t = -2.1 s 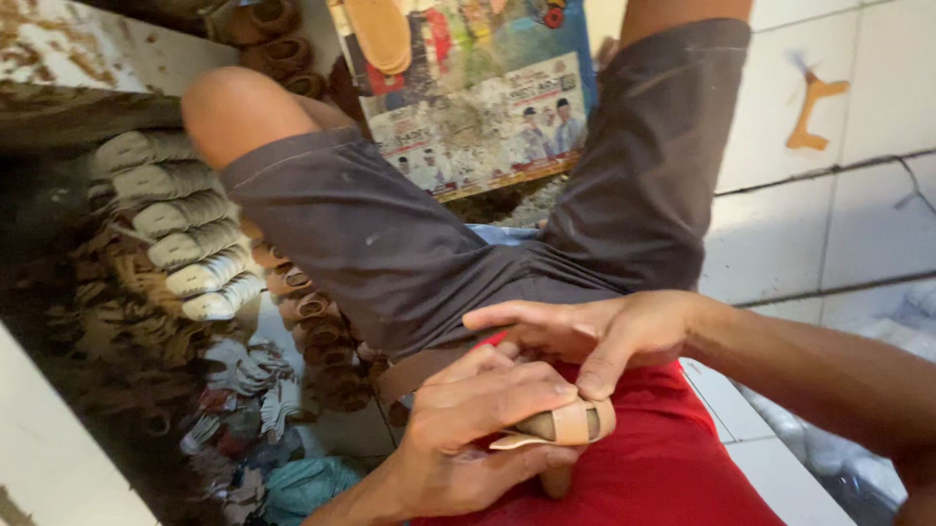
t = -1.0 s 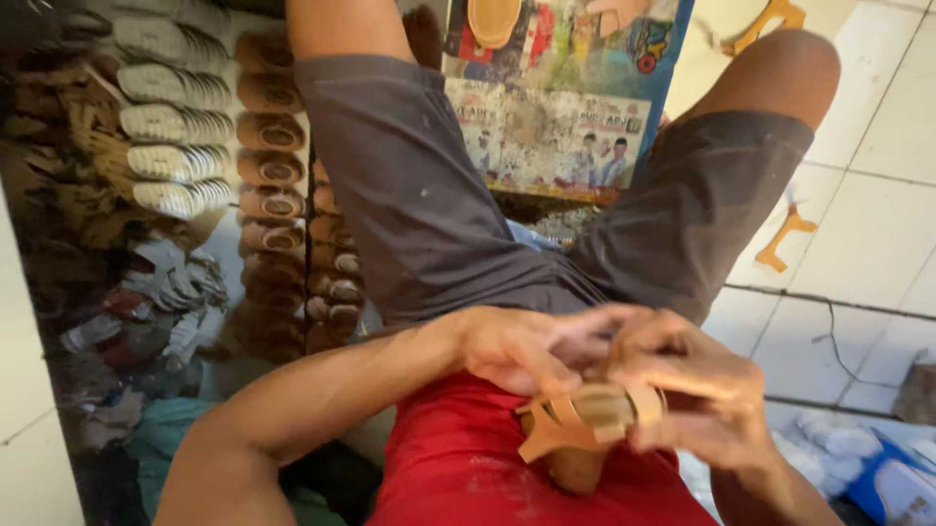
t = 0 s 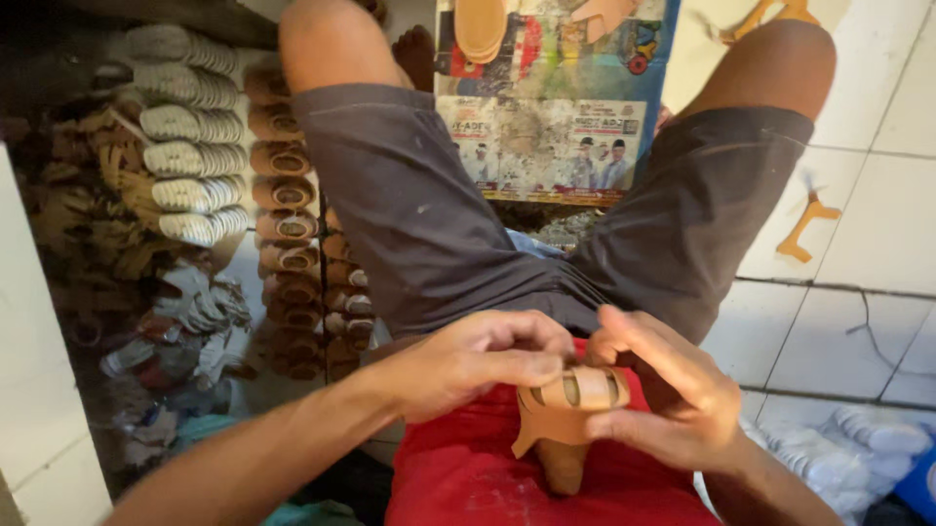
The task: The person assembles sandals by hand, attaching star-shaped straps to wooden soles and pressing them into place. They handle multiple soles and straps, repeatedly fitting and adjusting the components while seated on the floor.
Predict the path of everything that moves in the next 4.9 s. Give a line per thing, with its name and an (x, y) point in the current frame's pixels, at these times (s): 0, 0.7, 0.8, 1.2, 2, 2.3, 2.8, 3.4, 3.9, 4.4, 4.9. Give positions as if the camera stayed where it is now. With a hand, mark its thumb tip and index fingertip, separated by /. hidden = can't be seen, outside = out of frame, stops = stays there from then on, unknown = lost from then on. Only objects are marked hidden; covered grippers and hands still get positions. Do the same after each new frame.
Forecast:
tan sandal on a shoe last: (567, 418) (570, 342) (581, 302) (615, 229) (552, 138) (559, 123) stops
tan heel strap: (763, 13) (763, 13) (763, 13) (763, 13) (763, 13) (763, 13) outside (718, 163) (597, 203) (583, 216) (661, 170)
left hand: (549, 364)/(567, 359) (581, 289)/(591, 267) (581, 247)/(597, 222) (641, 159)/(656, 138) (599, 144)/(571, 83) (626, 103)/(612, 60) (592, 52)/(574, 14) (881, 29)/(928, 26) (626, 225)/(640, 214) (640, 232)/(642, 235) (635, 139)/(650, 125)
right hand: (590, 435)/(610, 315) (623, 272)/(587, 252) (615, 269)/(581, 256) (622, 248)/(588, 239) (881, 153)/(871, 145) (840, 19)/outside outside outside (703, 252)/(796, 132) (665, 245)/(708, 156) (689, 217)/(685, 205)

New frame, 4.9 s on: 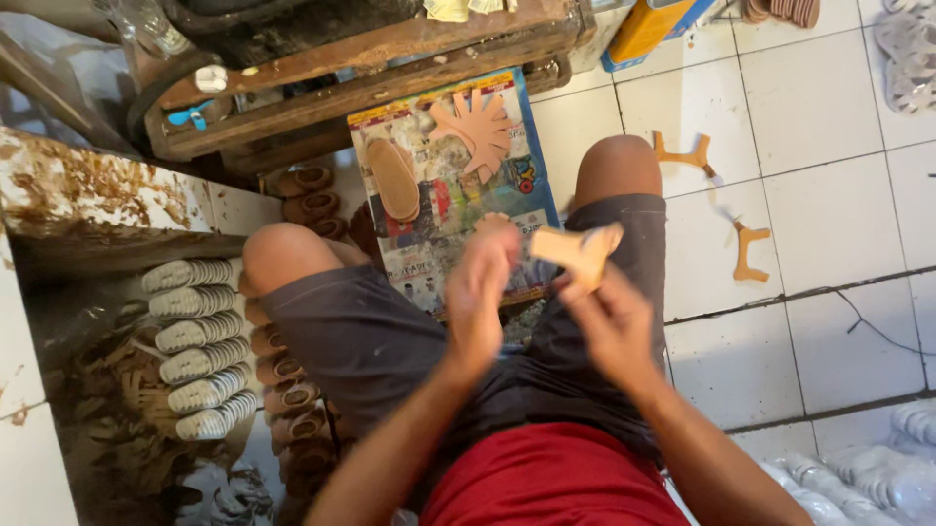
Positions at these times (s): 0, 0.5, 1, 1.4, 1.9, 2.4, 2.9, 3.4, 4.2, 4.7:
tan sandal on a shoe last: (490, 234) (489, 237) (511, 257) (502, 281) (484, 289) (485, 290) (479, 294) (520, 209) (377, 289) (370, 293)
tan heel strap: (579, 253) (593, 268) (548, 272) (548, 294) (528, 303) (530, 302) (525, 307) (549, 236) (370, 271) (361, 273)
left hand: (507, 256)/(517, 243) (525, 230)/(484, 202) (516, 254)/(517, 239) (523, 307)/(496, 258) (498, 315)/(484, 272) (500, 310)/(485, 269) (505, 333)/(492, 284) (538, 262)/(513, 242) (365, 314)/(351, 301) (339, 310)/(330, 304)
right hand: (570, 291)/(567, 283) (609, 281)/(617, 271) (551, 293)/(557, 249) (539, 323)/(555, 276) (525, 341)/(540, 290) (527, 336)/(535, 289) (531, 342)/(538, 300) (580, 245)/(565, 223) (380, 320)/(348, 283) (330, 292)/(335, 282)

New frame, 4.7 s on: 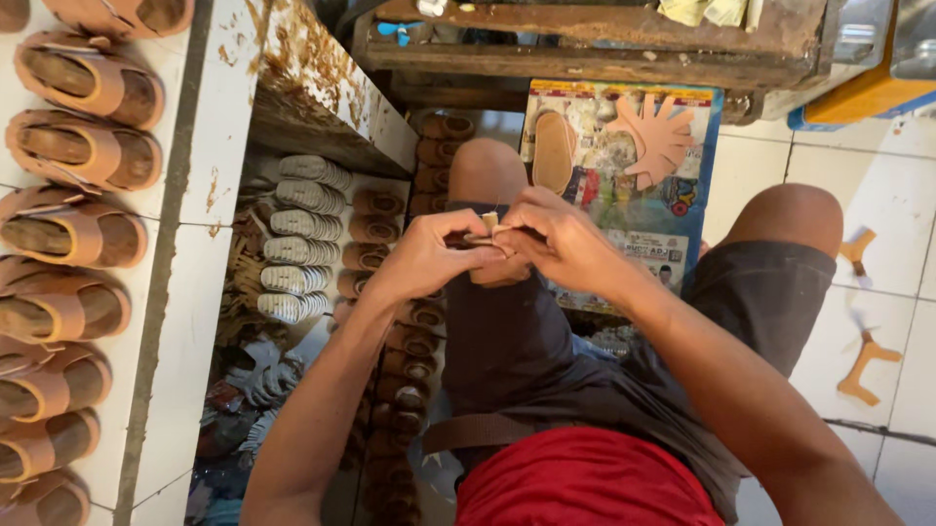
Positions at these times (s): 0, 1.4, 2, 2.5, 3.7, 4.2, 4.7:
tan sandal on a shoe last: (497, 254) (524, 284) (538, 293) (541, 277) (635, 277) (608, 301) (535, 280)
tan heel strap: (490, 234) (504, 276) (512, 279) (509, 275) (624, 304) (597, 344) (519, 274)
left hand: (495, 258)/(488, 249) (510, 315)/(502, 274) (510, 324)/(503, 308) (509, 316)/(497, 300) (570, 301)/(634, 311) (559, 314)/(602, 311) (518, 309)/(510, 291)
right hand: (503, 239)/(509, 232) (517, 311)/(524, 242) (528, 277)/(516, 256) (644, 163)/(646, 156) (608, 219)/(595, 230) (606, 276)/(641, 240) (538, 270)/(522, 232)

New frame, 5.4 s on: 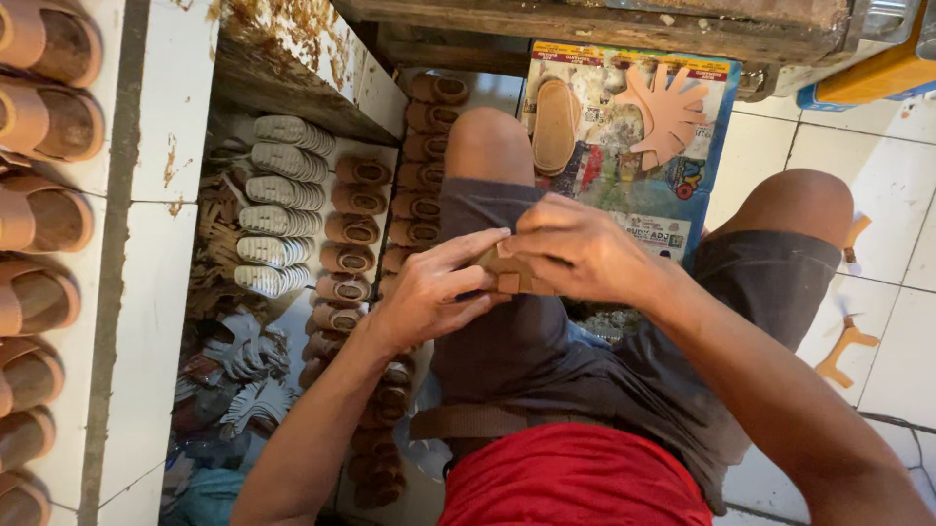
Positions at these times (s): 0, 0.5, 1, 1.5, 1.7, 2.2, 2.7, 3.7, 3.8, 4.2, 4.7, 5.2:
tan sandal on a shoe last: (519, 270) (544, 284) (543, 274) (654, 208) (665, 217) (615, 297) (607, 357) (614, 379) (616, 384) (622, 390) (630, 286) (617, 298)
tan heel strap: (505, 269) (518, 292) (571, 267) (629, 238) (638, 250) (622, 340) (613, 393) (613, 416) (615, 421) (618, 425) (636, 257) (623, 273)
left hand: (495, 300)/(488, 281) (509, 310)/(494, 299) (514, 309)/(509, 286) (638, 288)/(601, 185) (643, 269)/(635, 171) (606, 293)/(615, 255) (608, 355)/(603, 322) (600, 340)/(613, 344) (606, 352)/(615, 353) (621, 356)/(612, 356) (586, 237)/(668, 242) (591, 258)/(637, 253)
right hand: (528, 260)/(511, 245) (532, 263)/(511, 213) (537, 262)/(530, 205) (680, 262)/(643, 200) (689, 273)/(660, 208) (679, 319)/(663, 262) (655, 321)/(616, 302) (632, 358)/(607, 324) (636, 369)/(611, 332) (636, 358)/(617, 333) (677, 391)/(687, 362) (676, 306)/(674, 277)

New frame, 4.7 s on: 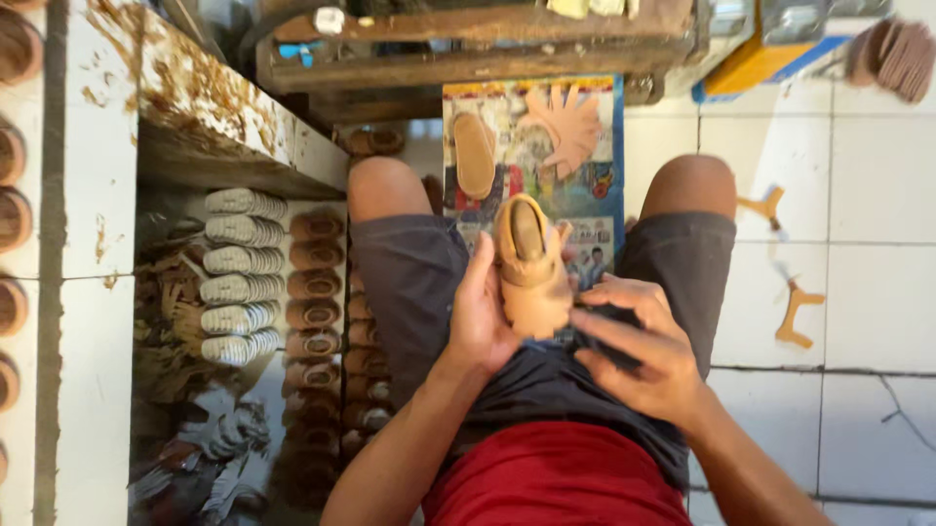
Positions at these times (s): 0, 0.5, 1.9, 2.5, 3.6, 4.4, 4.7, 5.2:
tan sandal on a shoe last: (531, 269) (530, 285) outside hidden hidden hidden hidden hidden
tan heel strap: (526, 241) (529, 260) hidden hidden hidden hidden hidden hidden
light brown wooden shoe last: hidden hidden outside outside (588, 208) (567, 186) (570, 181) (568, 152)
dark brown wooden shoe last: hidden hidden outside outside (538, 194) (537, 208) stops
tan oval insole: (472, 153) (472, 153) (472, 153) (472, 153) (472, 153) (478, 143) (478, 143) (538, 136)
left hand: (479, 231)/(551, 222) (494, 251)/(539, 241) outside outside (556, 206)/(566, 184) (509, 115)/(518, 96) (484, 87)/(498, 88) (599, 194)/(533, 126)
right hand: (590, 356)/(586, 325) (581, 281)/(574, 255) (522, 202)/(515, 191) (451, 128)/(474, 112) (598, 176)/(584, 176) (579, 171)/(556, 167) (580, 173)/(562, 158) (577, 210)/(607, 146)

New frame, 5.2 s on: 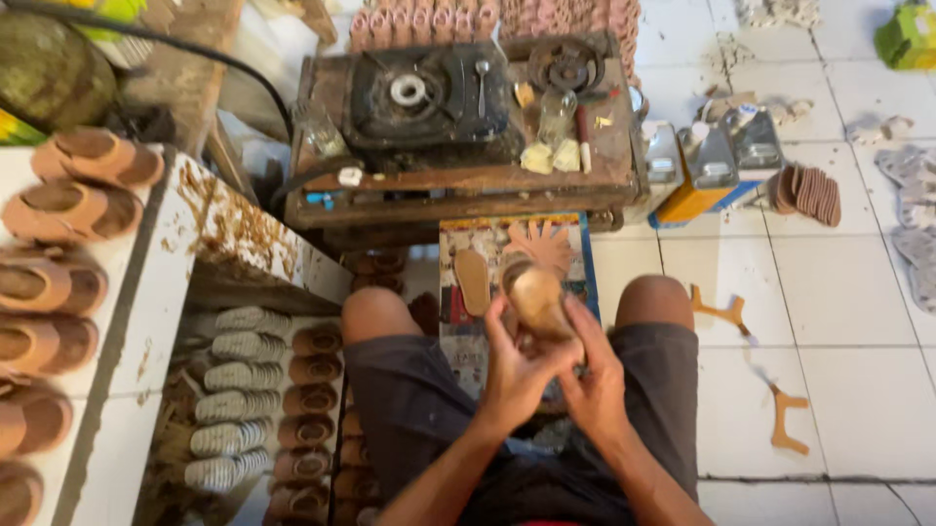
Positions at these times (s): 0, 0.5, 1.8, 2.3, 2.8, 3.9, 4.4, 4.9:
light brown wooden shoe last: (543, 308) (587, 331) (631, 457) (575, 402) (515, 302) (527, 245) (562, 316) (568, 325)
tan oval insole: (521, 281) (555, 287) (625, 403) (565, 357) hidden (537, 264) (545, 272) (551, 277)
star-shaped tan strap piece: (540, 245) (540, 245) (540, 245) (540, 245) (541, 251) (643, 276) (628, 316) (631, 326)
left hand: (568, 344)/(514, 289) (611, 390)/(543, 284) (638, 522)/(626, 391) (589, 451)/(552, 355) (529, 304)/(493, 273) (548, 242)/(507, 208) (586, 374)/(524, 270) (588, 370)/(526, 279)
right hand: (553, 353)/(572, 305) (597, 387)/(628, 344) (676, 415)/(614, 402) (597, 343)/(563, 351) (519, 245)/(538, 219) (679, 281)/(664, 274) (570, 365)/(606, 328) (577, 380)/(613, 341)

